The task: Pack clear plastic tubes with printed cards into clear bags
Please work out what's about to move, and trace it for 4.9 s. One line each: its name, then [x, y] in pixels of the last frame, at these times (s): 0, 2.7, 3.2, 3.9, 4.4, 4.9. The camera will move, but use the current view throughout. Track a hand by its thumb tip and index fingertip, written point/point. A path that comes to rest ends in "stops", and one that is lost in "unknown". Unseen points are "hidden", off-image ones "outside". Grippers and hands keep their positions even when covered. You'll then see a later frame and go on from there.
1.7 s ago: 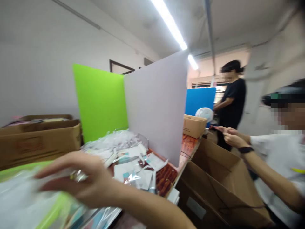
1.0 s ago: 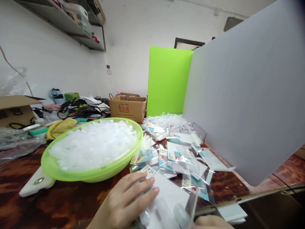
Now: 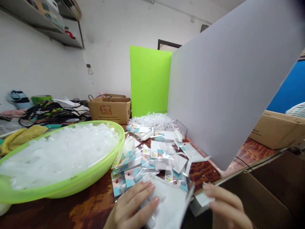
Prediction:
clear bag with printed card: [169, 204] hidden [194, 153] stops
clear bag with printed card: hidden hidden outside [105, 223] [133, 215] [209, 228]
clear plastic tubes: hidden [90, 132] [92, 155] outside [133, 214] hidden
right hand: [194, 227]/[198, 196] [86, 134]/[90, 133] unknown

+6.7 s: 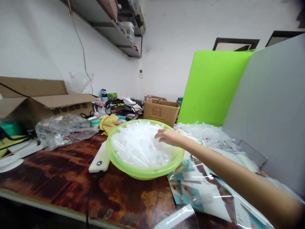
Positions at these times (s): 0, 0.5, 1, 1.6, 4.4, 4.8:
clear bag with printed card: hidden hidden outside outside [293, 197] [293, 197]
clear bag with printed card: hidden hidden [225, 205] [225, 205] [200, 213] [227, 218]
clear plastic tubes: hidden [244, 222] outside outside hidden hidden
right hand: [159, 140]/[155, 139] outside/[254, 217] outside outside unknown

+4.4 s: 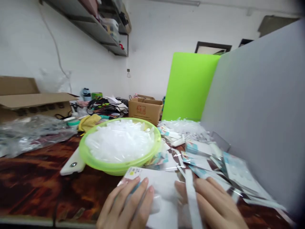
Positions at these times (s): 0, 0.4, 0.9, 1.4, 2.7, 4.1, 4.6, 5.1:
clear bag with printed card: [157, 194] [185, 197] [209, 222] [212, 226] [245, 172] hidden hidden hidden
clear plastic tubes: hidden hidden hidden hidden hidden hidden [148, 139] [219, 223]
left hand: [140, 205]/[150, 191] [168, 203]/[180, 189] [187, 223]/[197, 209] outside/[207, 221] [204, 161]/[201, 154] unknown

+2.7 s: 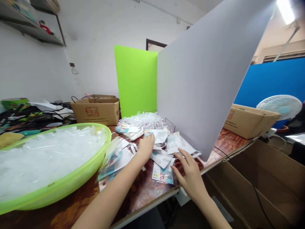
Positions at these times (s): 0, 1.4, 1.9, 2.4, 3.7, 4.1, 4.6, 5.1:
clear bag with printed card: hidden hidden hidden hidden [138, 194] [151, 192] [154, 192] [184, 135]
clear plastic tubes: hidden hidden [93, 143] [122, 197] [135, 205] [151, 199] hidden hidden
right hand: [174, 163]/[175, 153] [74, 151]/[81, 150] [82, 146]/[88, 145] [124, 178]/[108, 169] [161, 208]/[158, 180] outside/[156, 202] outside/[153, 199] [184, 136]/[182, 138]

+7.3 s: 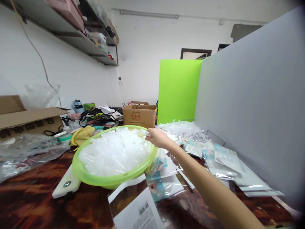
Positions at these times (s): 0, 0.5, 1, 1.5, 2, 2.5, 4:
clear bag with printed card: hidden hidden [224, 197] [246, 214] [242, 216] [235, 213] [256, 181]
clear plastic tube: [144, 133] [156, 135] outside [287, 226] [242, 221] [228, 210] hidden
clear plastic tube: hidden hidden [221, 206] outside outside [226, 227] hidden
right hand: [145, 140]/[147, 138] [155, 142]/[156, 144] outside/[252, 213] [263, 220]/outside [258, 221]/[248, 216] [267, 225]/[261, 213] [268, 167]/[260, 174]

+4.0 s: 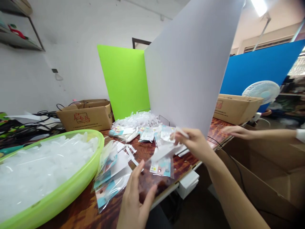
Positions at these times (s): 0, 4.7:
clear bag with printed card: [167, 148] [160, 135]
right hand: [173, 135]/[172, 142] [77, 140]/[80, 136]

